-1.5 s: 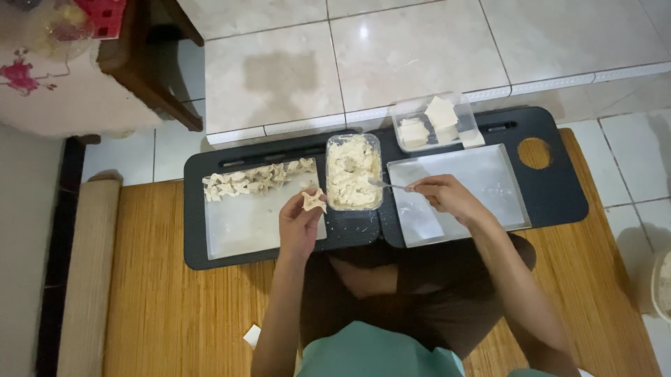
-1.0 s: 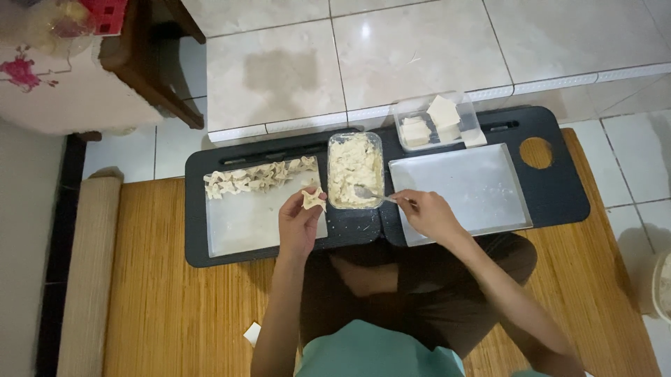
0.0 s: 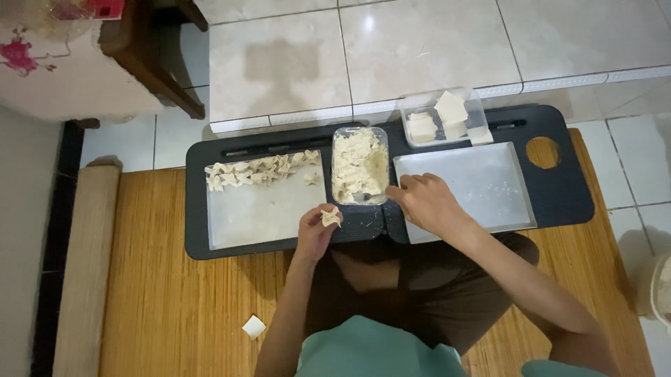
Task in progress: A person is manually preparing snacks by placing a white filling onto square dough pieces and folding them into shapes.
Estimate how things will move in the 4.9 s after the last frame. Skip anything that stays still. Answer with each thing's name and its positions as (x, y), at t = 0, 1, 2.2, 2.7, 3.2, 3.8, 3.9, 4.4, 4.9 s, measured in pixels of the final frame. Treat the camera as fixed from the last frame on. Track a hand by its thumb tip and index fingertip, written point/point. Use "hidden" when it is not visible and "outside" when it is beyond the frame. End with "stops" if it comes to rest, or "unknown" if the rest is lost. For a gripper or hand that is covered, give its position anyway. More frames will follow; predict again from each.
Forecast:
metal fork: (384, 195) (397, 182) (382, 201) (380, 197) (372, 208) (375, 202) (378, 201) (386, 196) (413, 208)
folded dough wrapper: (331, 217) (344, 217) stops
left hand: (336, 219)/(331, 209) (347, 220)/(344, 209) stops
right hand: (401, 190)/(398, 198) (414, 182)/(410, 187) (392, 204)/(390, 206) (395, 199)/(391, 199) (391, 210)/(384, 216) (390, 204)/(381, 208) (390, 201)/(388, 207) (408, 200)/(392, 197) (440, 220)/(421, 212)

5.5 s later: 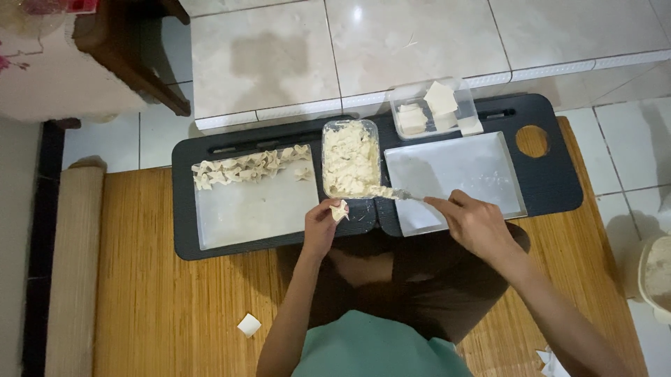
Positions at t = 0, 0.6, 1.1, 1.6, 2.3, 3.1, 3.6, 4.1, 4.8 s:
metal fork: (416, 198) (400, 180) (393, 174) (384, 173) (387, 171) (393, 175) (371, 195) (382, 198) (387, 200)
folded dough wrapper: (340, 210) (339, 211) (334, 211) (328, 209) (319, 207) (321, 196) (324, 195) (332, 191) (336, 187)
left hand: (341, 211)/(340, 204) (340, 213)/(339, 205) (339, 215)/(335, 202) (337, 216)/(331, 201) (326, 212)/(321, 200) (325, 203)/(319, 191) (325, 202)/(321, 191) (332, 205)/(325, 185) (337, 197)/(327, 175)
right hand: (448, 207)/(428, 202) (427, 185)/(416, 182) (411, 173)/(406, 176) (401, 171)/(391, 172) (404, 169)/(393, 171) (413, 175)/(399, 174) (401, 198)/(383, 195) (418, 203)/(392, 198) (422, 209)/(398, 203)

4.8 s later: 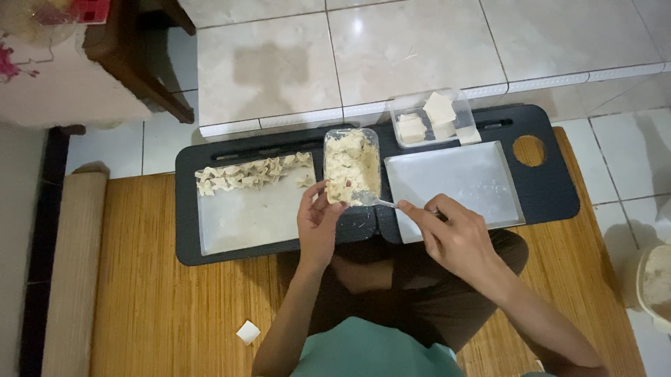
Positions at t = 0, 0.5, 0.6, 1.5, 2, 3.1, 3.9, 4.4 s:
metal fork: (390, 204) (396, 203) (398, 203) (409, 206) (413, 196) (424, 186) (430, 188) (433, 199)
folded dough wrapper: (339, 192) (339, 195) (340, 195) (347, 204) (348, 205) (359, 197) (355, 197) (364, 201)
left hand: (340, 202)/(330, 180) (332, 197)/(328, 199) (330, 197)/(328, 198) (354, 210)/(348, 192) (358, 212)/(353, 192) (364, 211)/(361, 186) (358, 210)/(358, 188) (371, 213)/(372, 193)
right hand: (424, 214)/(401, 208) (433, 211)/(408, 205) (434, 211)/(411, 205) (451, 208)/(425, 208) (471, 204)/(439, 190) (484, 182)/(450, 172) (481, 185)/(451, 184) (498, 194)/(453, 187)

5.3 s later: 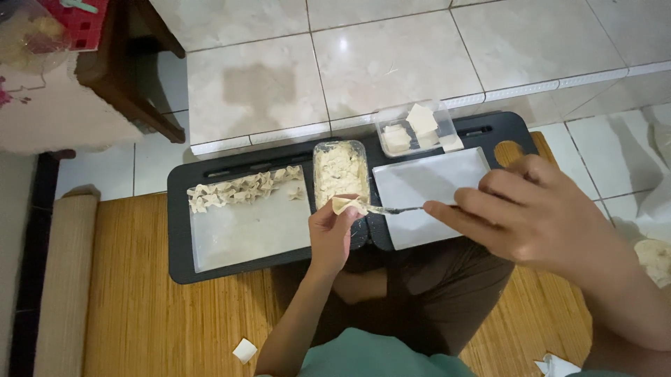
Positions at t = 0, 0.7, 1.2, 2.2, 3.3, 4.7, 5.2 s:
metal fork: (410, 208) (413, 196) (409, 199) (409, 209) (373, 190) (398, 182) (398, 182)
folded dough wrapper: (347, 205) (349, 207) (349, 203) (349, 205) (324, 199) (366, 207) (366, 209)
left hand: (353, 212)/(357, 198) (357, 217)/(358, 191) (354, 214)/(356, 185) (356, 211)/(356, 188) (334, 198)/(327, 192) (368, 210)/(366, 203) (368, 215)/(367, 205)
right hand: (477, 199)/(430, 193) (478, 194)/(434, 184) (461, 197)/(422, 193) (473, 217)/(426, 204) (384, 202)/(375, 192) (370, 210)/(372, 207) (368, 217)/(373, 212)

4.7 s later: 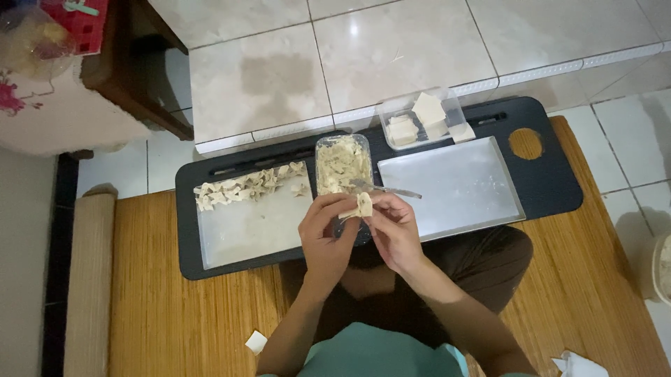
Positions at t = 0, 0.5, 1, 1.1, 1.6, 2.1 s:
left hand: (360, 210)/(356, 203) (358, 215)/(357, 205) (363, 224)/(359, 204) (363, 223)/(360, 205) (358, 215)/(353, 204) (358, 220)/(350, 209)

